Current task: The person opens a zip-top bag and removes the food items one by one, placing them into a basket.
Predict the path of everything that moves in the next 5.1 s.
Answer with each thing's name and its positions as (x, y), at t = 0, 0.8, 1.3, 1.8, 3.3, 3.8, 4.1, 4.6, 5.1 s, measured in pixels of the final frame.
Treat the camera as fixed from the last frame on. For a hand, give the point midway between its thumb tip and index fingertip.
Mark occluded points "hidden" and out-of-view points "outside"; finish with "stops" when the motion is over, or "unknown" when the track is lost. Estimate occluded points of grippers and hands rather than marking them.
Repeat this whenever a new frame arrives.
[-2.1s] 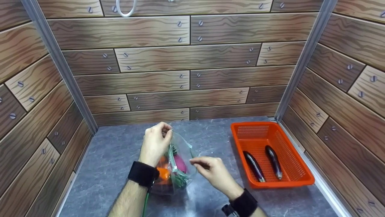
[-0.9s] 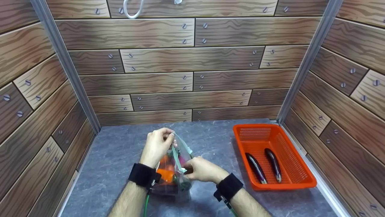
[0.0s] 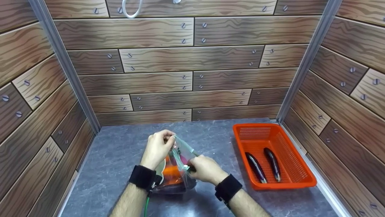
orange carrot with green top: (171, 172) (181, 155) (188, 147) (201, 148) (243, 138) (256, 141) (261, 141) (264, 146) (265, 153)
right hand: (196, 173) (200, 157) (206, 148) (218, 147) (259, 141) (271, 143) (276, 144) (278, 149) (278, 154)

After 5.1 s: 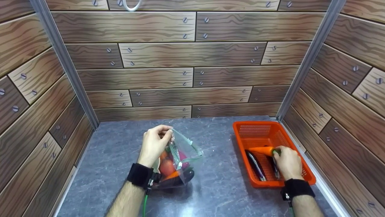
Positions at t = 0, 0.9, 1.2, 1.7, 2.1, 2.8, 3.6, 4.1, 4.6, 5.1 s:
orange carrot with green top: (265, 151) (263, 159) (263, 160) (261, 154) (263, 157) (265, 161) stops
right hand: (278, 152) (275, 167) (274, 165) (262, 152) (250, 143) (230, 141) (209, 147) (198, 154) (192, 162) (192, 173)

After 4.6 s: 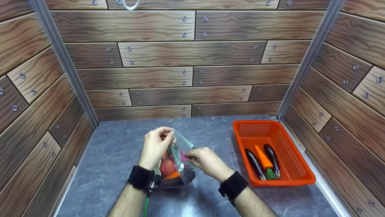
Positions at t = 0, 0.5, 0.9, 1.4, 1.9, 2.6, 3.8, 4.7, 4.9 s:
clear zip-top bag: (176, 162) (176, 164) (176, 164) (178, 168) (178, 172) (178, 173) (177, 167) stops
dark purple eggplant: (180, 180) (180, 180) (180, 180) (180, 180) (180, 180) (179, 190) (189, 166) (199, 155) (202, 154)
left hand: (181, 134) (182, 135) (182, 136) (186, 141) (189, 148) (191, 153) (182, 141) (180, 139) (179, 138)
right hand: (191, 161) (191, 172) (195, 178) (202, 177) unknown

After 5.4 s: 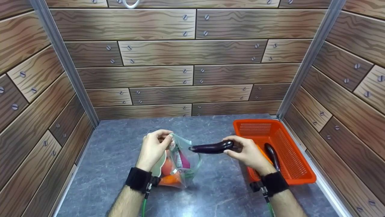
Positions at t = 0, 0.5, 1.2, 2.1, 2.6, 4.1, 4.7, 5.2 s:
dark purple eggplant: (212, 148) (225, 142) (245, 137) (261, 141) (266, 148) (257, 146) stops
right hand: (228, 149) (240, 144) (257, 140) (271, 144) (275, 150) (259, 144) (244, 141) (236, 141)

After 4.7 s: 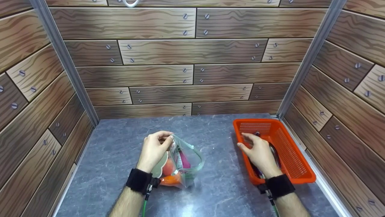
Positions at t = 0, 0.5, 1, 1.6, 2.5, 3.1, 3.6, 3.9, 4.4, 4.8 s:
left hand: (179, 138) (180, 138) (180, 138) (180, 138) (179, 139) (179, 140) (180, 143) (181, 144) (181, 147) (184, 152)
right hand: (244, 141) (236, 140) (225, 142) (211, 148) (196, 157) (191, 162) (190, 170) (192, 175) (196, 178) (198, 183)

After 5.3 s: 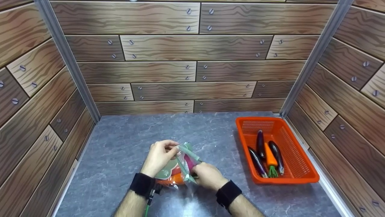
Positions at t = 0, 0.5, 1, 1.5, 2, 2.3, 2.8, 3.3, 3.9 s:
clear zip-top bag: (179, 167) (178, 163) (178, 160) (178, 159) stops
orange carrot with green top: (177, 178) (178, 172) (187, 163) (193, 157) (198, 152) (204, 149) (213, 145) (225, 141) (241, 132)
left hand: (186, 148) (184, 144) (184, 141) (184, 139) stops
right hand: (198, 180) (201, 172) (207, 164) (212, 157) (218, 153) (224, 151) (233, 148) (245, 145) (258, 140)

